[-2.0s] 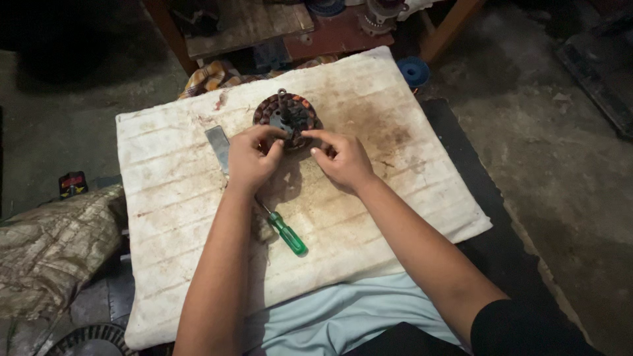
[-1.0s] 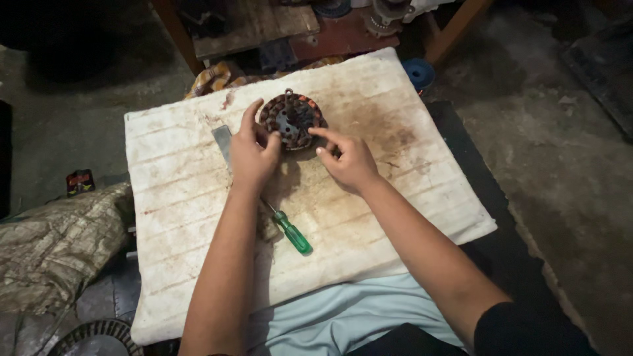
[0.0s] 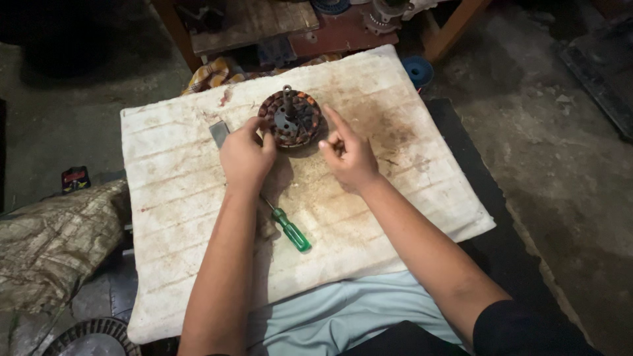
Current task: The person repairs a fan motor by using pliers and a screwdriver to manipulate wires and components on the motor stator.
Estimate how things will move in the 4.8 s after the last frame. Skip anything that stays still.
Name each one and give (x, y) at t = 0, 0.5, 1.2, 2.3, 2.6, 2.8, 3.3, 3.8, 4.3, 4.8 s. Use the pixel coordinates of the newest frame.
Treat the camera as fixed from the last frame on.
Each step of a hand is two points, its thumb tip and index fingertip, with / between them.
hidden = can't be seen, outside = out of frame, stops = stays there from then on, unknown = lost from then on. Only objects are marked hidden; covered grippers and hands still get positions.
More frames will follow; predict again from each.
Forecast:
round fan motor stator with copper windings and shaft: (290, 119) (291, 119) (301, 124) (294, 120) stops
left hand: (268, 133)/(267, 125) (272, 130)/(256, 115) (276, 121)/(265, 119) (307, 158)/(258, 93) (294, 126)/(268, 103) (295, 132)/(261, 104) (296, 131)/(262, 98) (275, 133)/(285, 108) (295, 133)/(274, 121) (290, 137)/(280, 114)
right hand: (323, 144)/(327, 105) (315, 130)/(314, 109) (324, 104)/(317, 98) (317, 115)/(296, 107) (312, 120)/(297, 115) (314, 116)/(298, 110) (313, 116)/(296, 112) (312, 116)/(299, 111) stops

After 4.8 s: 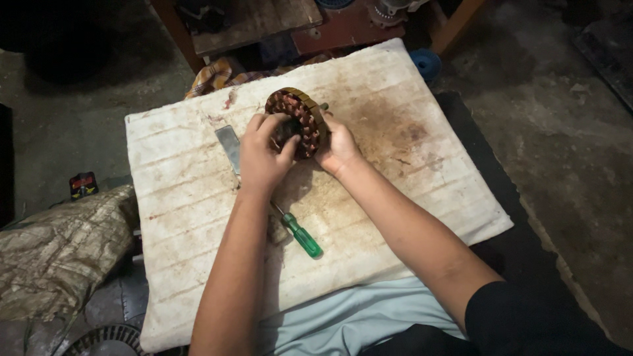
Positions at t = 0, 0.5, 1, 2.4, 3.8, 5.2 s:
round fan motor stator with copper windings and shaft: (296, 122) (305, 112) (295, 125) (296, 130) (300, 118) (297, 122)
red-handled cutting pliers: hidden hidden hidden (230, 245) (336, 122) (334, 132)
left hand: (296, 140)/(285, 117) (273, 138)/(267, 112) (268, 133)/(266, 110) (181, 106)/(162, 99) (308, 132)/(284, 97) (294, 135)/(288, 111)
right hand: (319, 112)/(305, 106) (344, 98)/(344, 86) (304, 118)/(307, 97) (252, 306)/(241, 283) (347, 125)/(347, 120) (356, 142)/(346, 142)

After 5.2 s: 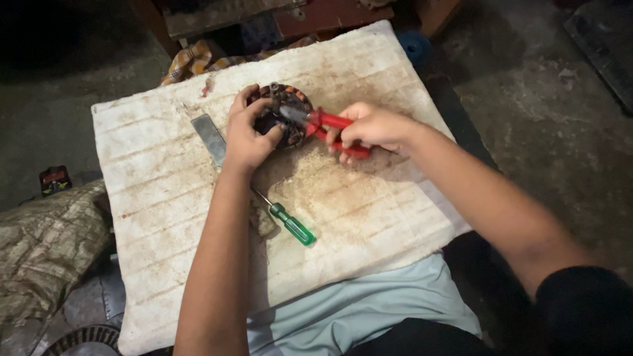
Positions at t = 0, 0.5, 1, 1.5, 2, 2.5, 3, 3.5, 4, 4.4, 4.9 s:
red-handled cutting pliers: (322, 127) (319, 131) (316, 133) (323, 134) (323, 141) (327, 134) (333, 138) (329, 140) (314, 144) (353, 123) (321, 142)
left hand: (280, 130)/(273, 104) (282, 131)/(273, 106) (283, 131)/(276, 104) (283, 132)/(277, 104) (280, 125)/(265, 91) (280, 126)/(265, 90) (280, 127)/(266, 92) (280, 129)/(265, 92) (282, 128)/(267, 89) stops
right hand: (345, 137)/(335, 137) (358, 127)/(315, 141) (352, 124)/(307, 136) (334, 136)/(313, 144) (335, 169)/(315, 157) (355, 154)/(314, 146) (360, 159)/(345, 146) (356, 174)/(334, 154) (309, 183)/(308, 176) (354, 154)/(339, 127) (348, 136)/(304, 150)

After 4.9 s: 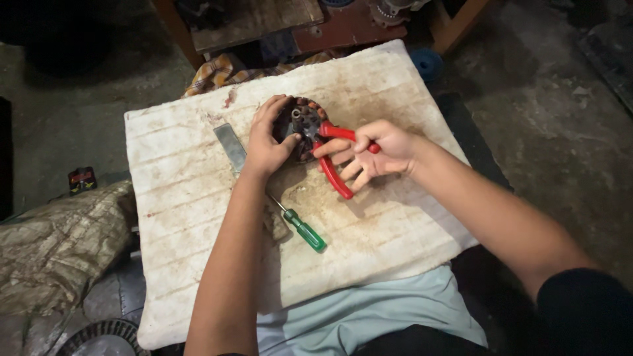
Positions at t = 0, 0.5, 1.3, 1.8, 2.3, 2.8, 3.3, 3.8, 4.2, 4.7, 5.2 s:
red-handled cutting pliers: (333, 148) (335, 131) (362, 118) (333, 156) (327, 166) (344, 167) (324, 162) (329, 150) (351, 143) (368, 115) (335, 115)
left hand: (296, 139)/(286, 99) (298, 137)/(286, 100) (296, 136)/(282, 98) (298, 137)/(284, 97) (295, 132)/(281, 97) (296, 131)/(277, 98) (284, 132)/(277, 99) (284, 133)/(276, 103) (281, 131)/(273, 98) (317, 141)/(294, 127) (320, 148)/(307, 134)
right hand: (360, 143)/(317, 155) (358, 150)/(337, 140) (381, 129)/(355, 116) (369, 146)/(309, 159) (343, 206)/(324, 193) (362, 206)/(358, 189) (363, 181)/(301, 156) (361, 158)/(307, 137) (364, 187)/(333, 145) (353, 146)/(352, 133) (324, 139)/(328, 129)

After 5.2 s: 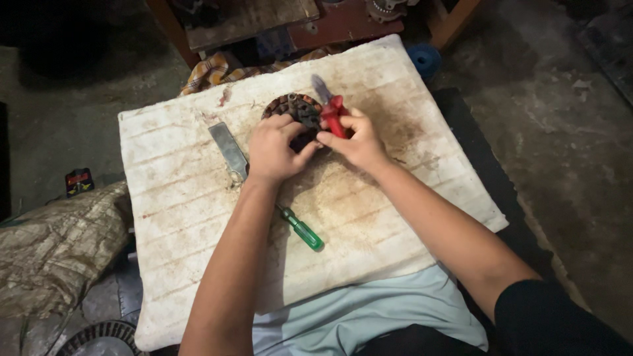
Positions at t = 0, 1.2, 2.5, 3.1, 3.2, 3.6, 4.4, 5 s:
red-handled cutting pliers: (332, 112) (347, 108) (324, 134) (329, 118) (327, 116) (315, 143) (321, 135) (322, 129)
left hand: (318, 146)/(305, 132) (315, 140)/(309, 133) (282, 119)/(265, 95) (285, 138)/(288, 127) (289, 142)/(292, 130) (290, 150)/(292, 128) (302, 153)/(303, 136) (305, 149)/(300, 134)
right hand: (322, 136)/(326, 126) (337, 131)/(338, 110) (333, 154)/(326, 147) (322, 143)/(319, 126) (318, 144)/(316, 126) (309, 167)/(313, 152) (316, 148)/(318, 138) (315, 145)/(319, 135)

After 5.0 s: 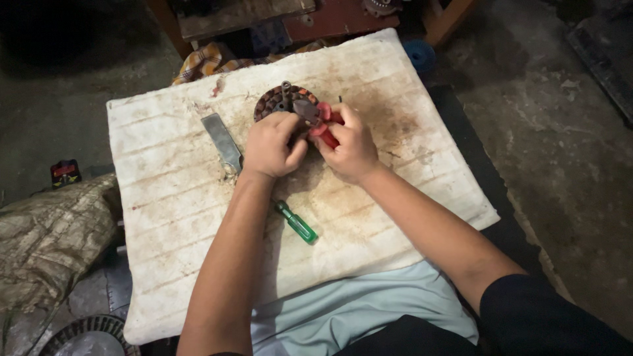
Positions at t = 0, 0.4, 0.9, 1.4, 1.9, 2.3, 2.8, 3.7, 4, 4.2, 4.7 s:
red-handled cutting pliers: (321, 123) (326, 122) (321, 171) (317, 169) (318, 168) (317, 167) (324, 143) (355, 137) (359, 144) (356, 143) (361, 131)
short bent brown wire piece: hidden hidden (298, 127) hidden hidden hidden hidden (195, 135) stops
left hand: (303, 142)/(299, 127) (294, 132)/(291, 123) (287, 125)/(290, 119) (289, 130)/(290, 125) (288, 132)/(288, 126) (287, 133)/(287, 127) (284, 124)/(282, 120) (294, 116)/(266, 81) (293, 120)/(265, 82) (292, 119)/(268, 83) (284, 119)/(264, 94)
right hand: (314, 138)/(318, 128) (328, 153)/(315, 143) (359, 182)/(300, 166) (350, 176)/(289, 166) (331, 170)/(314, 164) (322, 157)/(296, 182) (318, 163)/(315, 157) (369, 153)/(352, 147) (381, 152)/(349, 161) (376, 150)/(347, 161) (382, 146)/(350, 138)

